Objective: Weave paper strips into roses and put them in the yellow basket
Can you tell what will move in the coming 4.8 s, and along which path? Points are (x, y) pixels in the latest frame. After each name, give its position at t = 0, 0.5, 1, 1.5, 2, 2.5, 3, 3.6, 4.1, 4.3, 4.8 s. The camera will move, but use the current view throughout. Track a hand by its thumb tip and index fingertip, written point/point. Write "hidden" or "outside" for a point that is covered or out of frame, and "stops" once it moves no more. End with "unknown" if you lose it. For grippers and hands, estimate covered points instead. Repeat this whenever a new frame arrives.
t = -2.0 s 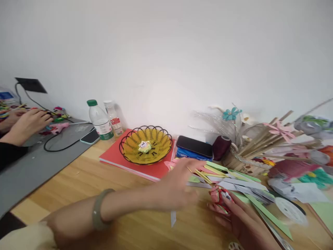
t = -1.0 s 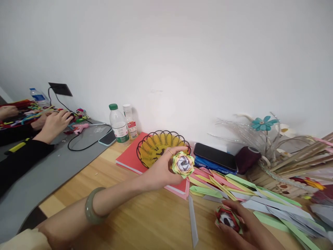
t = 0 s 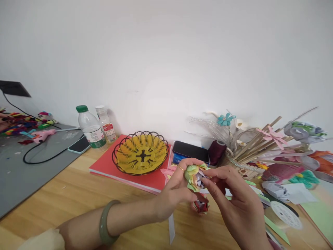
yellow-green paper rose: (196, 178) (196, 178) (194, 180) (194, 182) (194, 181) (194, 181) (193, 182) (193, 183) (193, 183) (191, 183) (191, 186)
left hand: (197, 200)/(200, 164) (197, 175)/(203, 165) (196, 181)/(203, 168) (195, 178)/(201, 171) (193, 167)/(200, 165) (194, 168)/(201, 168) (195, 169)/(201, 169) (195, 167)/(200, 170) (195, 164)/(205, 179) (192, 161)/(208, 178) (196, 165)/(201, 179)
right hand: (205, 178)/(202, 177) (206, 177)/(203, 179) (208, 188)/(202, 176) (208, 179)/(202, 183) (208, 183)/(202, 180) (205, 184)/(201, 178) (203, 179)/(200, 182) (203, 179)/(200, 180) (205, 177)/(211, 191) (202, 187)/(198, 187) (204, 189)/(197, 191)

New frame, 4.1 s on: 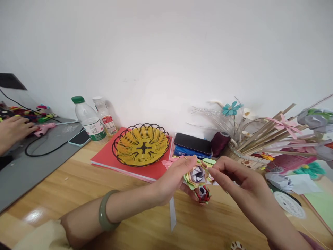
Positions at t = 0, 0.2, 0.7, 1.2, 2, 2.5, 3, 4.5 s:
left hand: (198, 155)/(209, 170) (195, 152)/(212, 170) (199, 156)/(204, 170) (199, 155)/(203, 168) (199, 157)/(202, 168) (199, 161)/(203, 171) stops
right hand: (209, 169)/(214, 183) (205, 179)/(201, 178) (207, 180)/(200, 182) (208, 181)/(199, 182) (207, 177)/(200, 176) (203, 178)/(201, 182) (202, 175)/(200, 183) (206, 174)/(201, 172)

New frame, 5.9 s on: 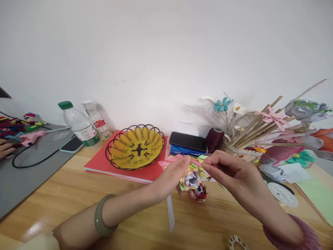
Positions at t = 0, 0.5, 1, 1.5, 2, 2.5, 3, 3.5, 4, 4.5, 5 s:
yellow-green paper rose: (191, 177) (190, 178) (191, 179) (191, 179) (191, 179) (189, 179) (194, 162) (198, 166) (194, 167) (192, 169) (191, 168)
left hand: (192, 155)/(198, 173) (191, 154)/(201, 165) (191, 157)/(200, 168) (190, 157)/(196, 173) (191, 157)/(198, 172) (182, 149)/(196, 166) (201, 173)/(191, 156) (197, 164)/(199, 163) (187, 149)/(198, 164) (183, 149)/(201, 165) (183, 147)/(202, 165)
right hand: (202, 163)/(202, 172) (204, 174)/(198, 171) (203, 174)/(200, 175) (203, 174)/(198, 171) (203, 174)/(199, 174) (208, 166)/(199, 160) (204, 165)/(203, 158) (210, 160)/(208, 158) (207, 163)/(206, 166) (206, 166)/(201, 165) (202, 169)/(197, 164)

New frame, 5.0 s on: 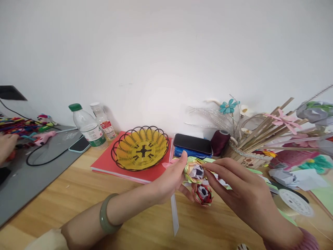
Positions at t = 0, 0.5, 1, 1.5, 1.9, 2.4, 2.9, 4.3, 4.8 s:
yellow-green paper rose: (196, 172) (198, 173) (196, 176) (194, 176) (194, 175) (194, 177) (194, 177) (193, 172) (194, 180)
left hand: (187, 150)/(207, 168) (191, 153)/(205, 170) (185, 150)/(203, 184) (184, 149)/(201, 180) (186, 150)/(199, 180) (186, 150)/(206, 177) (186, 150)/(205, 178) (184, 150)/(203, 163) (188, 154)/(199, 182)
right hand: (208, 173)/(202, 167) (206, 169)/(205, 174) (212, 169)/(211, 173) (209, 184)/(201, 179) (210, 189)/(200, 182) (210, 190)/(200, 183) (212, 182)/(201, 175) (204, 185)/(199, 186) (204, 184)/(197, 183)

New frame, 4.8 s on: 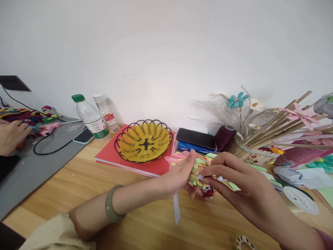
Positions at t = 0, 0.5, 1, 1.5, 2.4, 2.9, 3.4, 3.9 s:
yellow-green paper rose: (198, 174) (199, 181) (202, 181) (204, 176) (177, 165) (147, 139) (141, 134) (141, 136)
red-pink paper rose: (206, 190) (206, 190) (206, 190) (206, 190) (207, 183) (171, 145) (154, 136) (155, 138)
left hand: (193, 148)/(203, 176) (198, 152)/(204, 184) (193, 147)/(212, 177) (214, 194)/(214, 165) (184, 183)/(180, 155) (144, 146)/(150, 129) (138, 141)/(145, 126) (145, 154)/(154, 161)
right hand: (209, 178)/(202, 177) (205, 179)/(203, 183) (207, 196)/(198, 159) (210, 190)/(210, 159) (215, 191)/(205, 171) (171, 150)/(169, 139) (154, 134)/(154, 127) (218, 169)/(215, 159)

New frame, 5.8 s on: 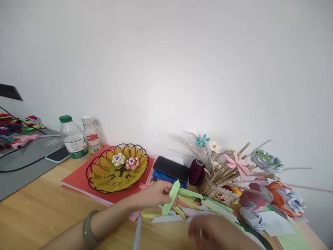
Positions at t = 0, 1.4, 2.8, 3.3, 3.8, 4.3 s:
green folded paper strip: (171, 198) (182, 198) (164, 195) (164, 186) (173, 193) hidden
yellow folded paper strip: hidden (182, 209) (167, 193) (165, 188) (174, 197) (174, 200)
peach folded paper strip: hidden hidden hidden (185, 185) (179, 200) (177, 201)
left hand: (170, 202)/(177, 201) (185, 213)/(192, 208) (169, 189)/(175, 193) (168, 179)/(171, 185) (179, 191)/(182, 192) (182, 196)/(184, 195)
right hand: (193, 238)/(189, 227) (183, 201)/(186, 212) (186, 200)/(189, 203) (189, 194)/(188, 194) (177, 207)/(180, 221) (178, 208)/(180, 217)

